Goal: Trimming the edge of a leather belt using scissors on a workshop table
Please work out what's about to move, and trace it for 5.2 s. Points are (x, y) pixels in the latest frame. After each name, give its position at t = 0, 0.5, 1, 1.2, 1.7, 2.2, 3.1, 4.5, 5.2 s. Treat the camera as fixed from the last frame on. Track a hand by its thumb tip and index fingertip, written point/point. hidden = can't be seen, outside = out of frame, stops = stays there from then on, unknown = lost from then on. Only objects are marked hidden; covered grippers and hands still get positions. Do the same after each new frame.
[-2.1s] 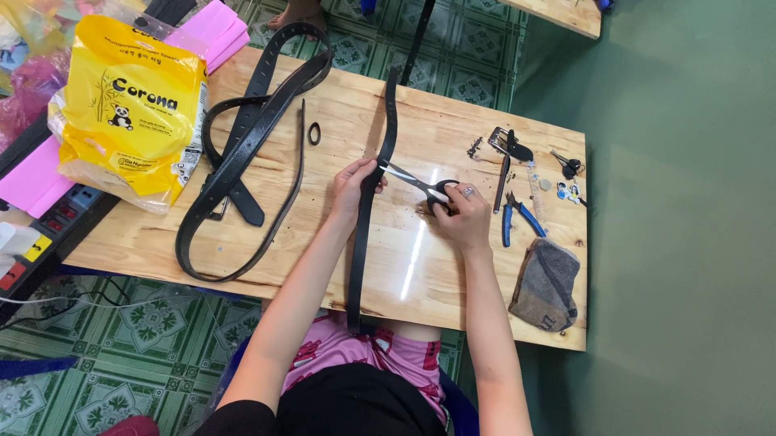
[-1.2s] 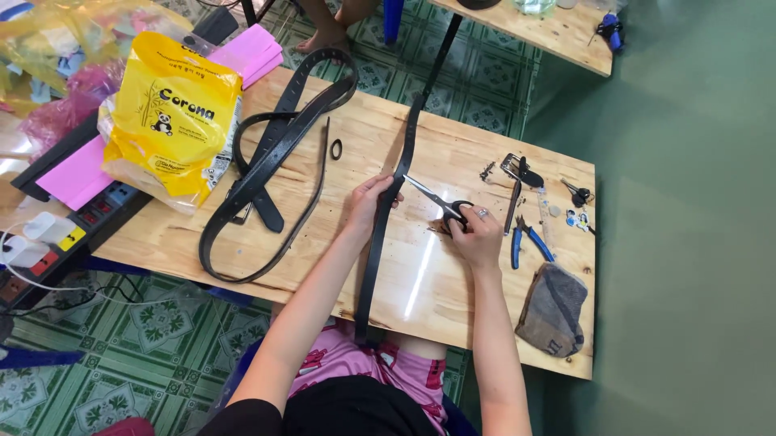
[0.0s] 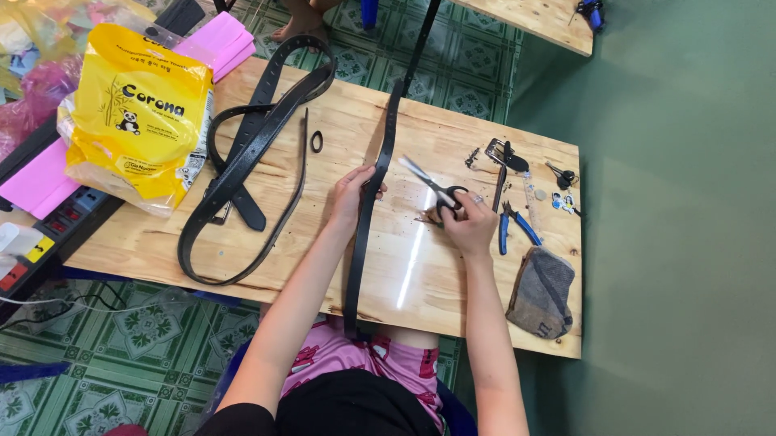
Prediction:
black-handled scissors: (435, 188) (421, 194) (423, 191) (443, 183) (421, 194) (421, 195) (423, 195) (436, 182) (472, 169)
right hand: (443, 206)/(450, 199) (434, 212)/(443, 203) (439, 207)/(444, 200) (450, 203)/(455, 196) (435, 209)/(442, 203) (434, 212)/(442, 201) (433, 213)/(440, 204) (447, 201)/(453, 196) (466, 196)/(478, 191)

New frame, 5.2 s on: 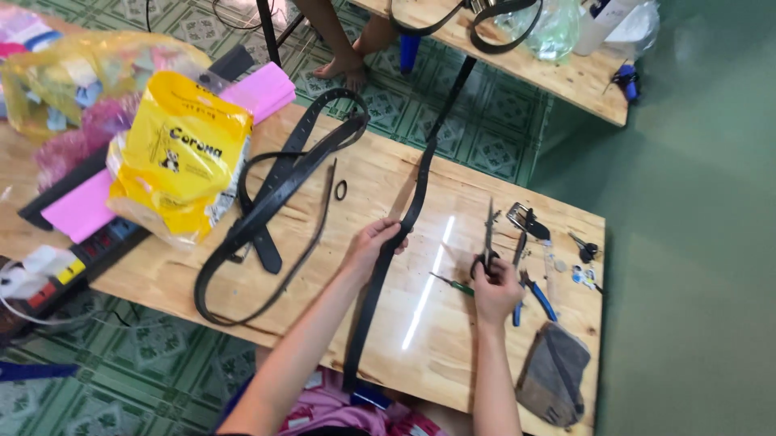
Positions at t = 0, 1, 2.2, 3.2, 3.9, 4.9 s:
black leather belt strap: (386, 257) (410, 268) (412, 267) (424, 266) (430, 270) (428, 275)
small green-handled pointed tool: (456, 285) (456, 285) (456, 285) (470, 275) (469, 272) (465, 270)
left hand: (402, 224)/(403, 222) (429, 223)/(427, 220) (429, 235)/(430, 222) (442, 240)/(446, 235) (453, 257)/(456, 252) (453, 263)/(456, 250)
right hand: (480, 265)/(493, 262) (481, 264)/(492, 269) (508, 266)/(513, 264) (471, 276)/(471, 271) (474, 273)/(474, 273) (466, 272)/(468, 267)

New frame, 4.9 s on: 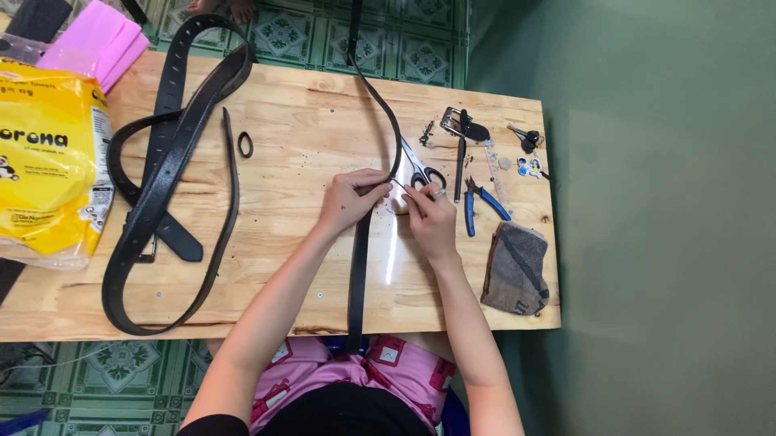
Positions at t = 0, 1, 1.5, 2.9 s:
black leather belt strap: (366, 208) (361, 202) (357, 208) (350, 211)
right hand: (404, 193)/(405, 188) (403, 194)/(388, 194) (407, 199)/(396, 181) (400, 190)/(391, 191)

